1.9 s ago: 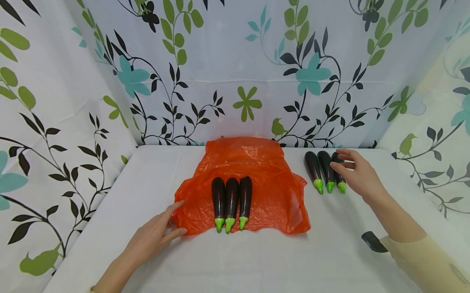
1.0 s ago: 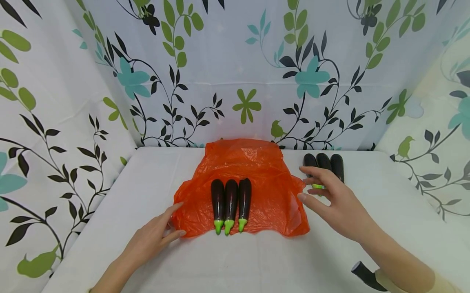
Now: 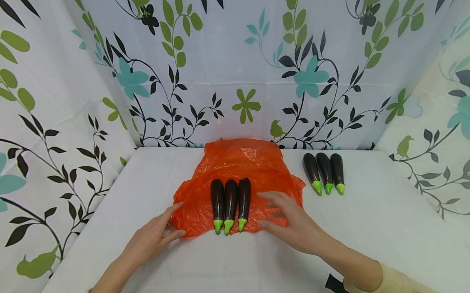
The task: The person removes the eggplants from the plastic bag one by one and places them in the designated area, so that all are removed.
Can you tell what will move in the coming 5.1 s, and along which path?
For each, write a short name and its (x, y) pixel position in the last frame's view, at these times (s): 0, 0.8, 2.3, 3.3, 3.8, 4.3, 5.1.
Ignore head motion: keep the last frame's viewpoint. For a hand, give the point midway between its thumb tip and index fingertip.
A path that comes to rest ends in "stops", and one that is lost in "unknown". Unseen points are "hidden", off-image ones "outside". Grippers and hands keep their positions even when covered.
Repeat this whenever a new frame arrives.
dark purple eggplant with green stem: (245, 202) (245, 202) (244, 202) (246, 203) (251, 202) (253, 205) (271, 194)
right hand: (254, 208) (243, 205) (236, 209) (237, 212) (244, 210) (248, 215) (271, 213)

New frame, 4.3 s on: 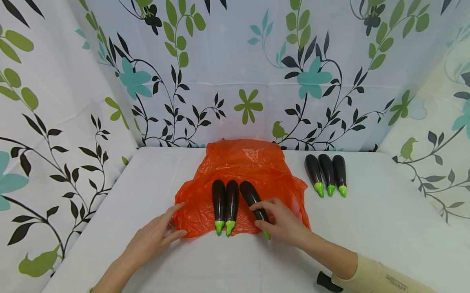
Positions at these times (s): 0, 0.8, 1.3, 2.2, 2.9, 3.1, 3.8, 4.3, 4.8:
dark purple eggplant with green stem: (255, 207) (273, 195) (321, 155) (356, 169) (352, 174) stops
right hand: (249, 217) (273, 215) (313, 165) (349, 168) (347, 174) (347, 175) (348, 174) (350, 163) (329, 159)

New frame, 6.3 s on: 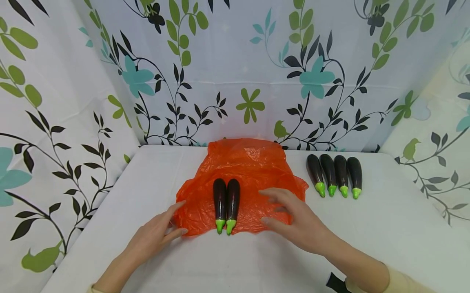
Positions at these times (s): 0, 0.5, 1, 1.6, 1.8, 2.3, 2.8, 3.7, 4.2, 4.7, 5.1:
dark purple eggplant with green stem: (233, 204) (233, 204) (233, 204) (233, 204) (233, 204) (233, 204) (232, 204) (245, 203) (247, 208) (286, 186) (323, 176)
right hand: (256, 206) (244, 209) (236, 206) (230, 211) (229, 212) (226, 212) (222, 215) (237, 210) (243, 222) (285, 204) (318, 189)

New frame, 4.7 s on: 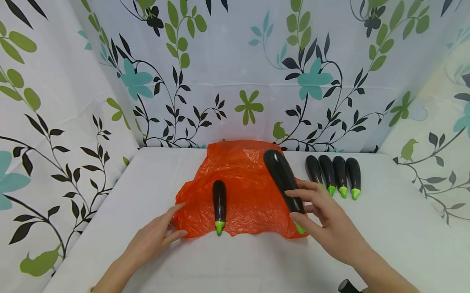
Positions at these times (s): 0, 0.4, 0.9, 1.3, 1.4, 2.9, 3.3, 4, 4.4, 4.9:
dark purple eggplant with green stem: (285, 186) (322, 176) (335, 185) (337, 196) (338, 202) (335, 216) stops
right hand: (284, 205) (317, 189) (329, 193) (329, 203) (330, 208) (327, 220) (329, 201) (303, 191) (281, 193) (258, 192)

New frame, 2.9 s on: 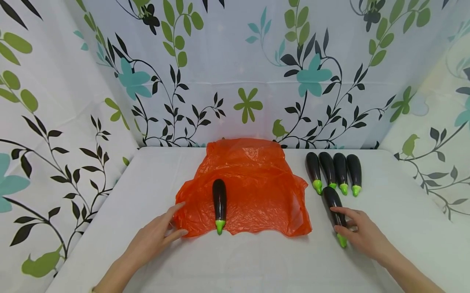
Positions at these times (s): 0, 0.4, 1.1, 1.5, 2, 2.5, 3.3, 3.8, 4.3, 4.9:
right hand: (327, 218) (329, 198) (302, 189) (280, 192) (257, 192) (240, 193) (221, 201) (215, 207) (212, 211) (211, 215)

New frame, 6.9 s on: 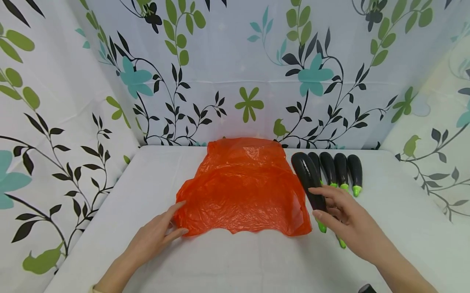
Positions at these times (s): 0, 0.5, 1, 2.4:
dark purple eggplant with green stem: (311, 187) (350, 191) (356, 208) (353, 215)
right hand: (306, 202) (341, 197) (348, 211) (345, 222)

